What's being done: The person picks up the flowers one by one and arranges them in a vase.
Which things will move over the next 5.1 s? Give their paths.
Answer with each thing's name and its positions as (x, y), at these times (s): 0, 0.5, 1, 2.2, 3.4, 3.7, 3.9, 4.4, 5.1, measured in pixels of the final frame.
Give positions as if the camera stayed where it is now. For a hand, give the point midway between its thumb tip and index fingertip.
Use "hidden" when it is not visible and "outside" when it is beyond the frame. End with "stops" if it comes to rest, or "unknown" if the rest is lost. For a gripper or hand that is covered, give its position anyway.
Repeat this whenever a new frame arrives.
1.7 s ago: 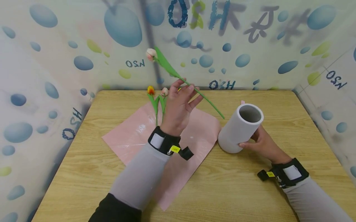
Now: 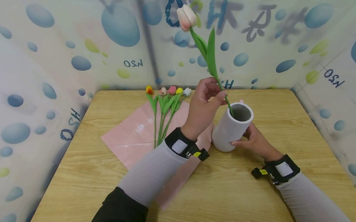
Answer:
pale pink tulip: (213, 69) (225, 77) (229, 85) (234, 107) stops
left hand: (220, 87) (226, 96) (229, 102) (220, 100) (151, 107) (151, 115) (152, 119) (151, 119) (149, 111)

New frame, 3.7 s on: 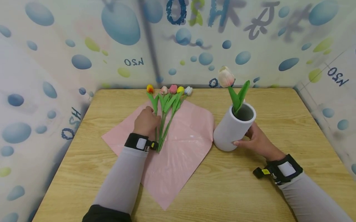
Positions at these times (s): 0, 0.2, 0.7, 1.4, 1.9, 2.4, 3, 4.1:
orange-yellow tulip: (156, 113) (156, 113) (156, 113) (153, 110) (153, 99) (156, 91) (164, 84) (188, 62)
left hand: (152, 115) (153, 119) (152, 118) (150, 110) (151, 101) (156, 97) (166, 91) (193, 70)

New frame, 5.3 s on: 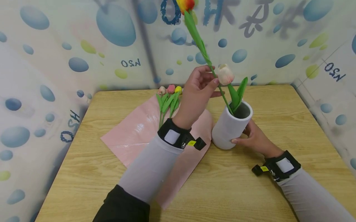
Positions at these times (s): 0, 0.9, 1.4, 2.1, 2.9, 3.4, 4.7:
orange-yellow tulip: (209, 62) (241, 78) (241, 85) (244, 96) (244, 100) stops
left hand: (214, 75) (233, 94) (232, 98) (232, 101) (224, 98) (189, 87) (157, 110)

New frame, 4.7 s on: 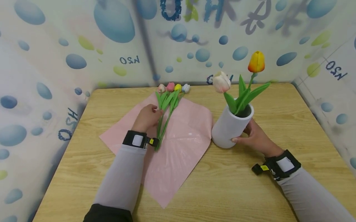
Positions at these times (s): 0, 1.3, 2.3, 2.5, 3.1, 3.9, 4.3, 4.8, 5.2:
pale pink tulip: (161, 111) (160, 111) (156, 95) (158, 94) (163, 92) (166, 88) (171, 75) (177, 67) (191, 62)
left hand: (157, 109) (157, 113) (156, 97) (158, 96) (165, 96) (167, 91) (175, 77) (178, 67) (193, 64)

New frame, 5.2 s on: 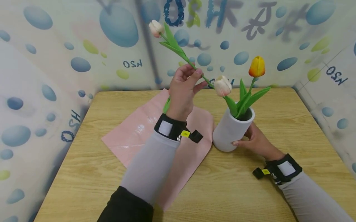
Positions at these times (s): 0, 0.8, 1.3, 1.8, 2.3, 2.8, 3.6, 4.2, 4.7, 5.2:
pale pink tulip: (193, 66) (214, 67) (225, 75) (231, 83) (234, 90) (237, 98) stops
left hand: (195, 68) (218, 82) (225, 91) (227, 100) (230, 103) (228, 103) (206, 95) (173, 90) (160, 100) (160, 114)

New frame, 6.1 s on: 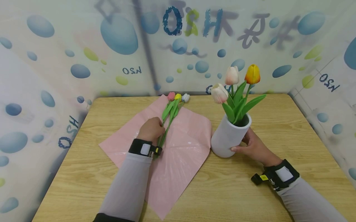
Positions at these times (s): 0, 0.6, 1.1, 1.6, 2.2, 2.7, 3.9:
deep pink tulip: (164, 122) (163, 122) (164, 117) (164, 106) (166, 103) (169, 101) (170, 90)
left hand: (159, 129) (159, 128) (159, 121) (162, 111) (165, 109) (168, 105) (171, 92)

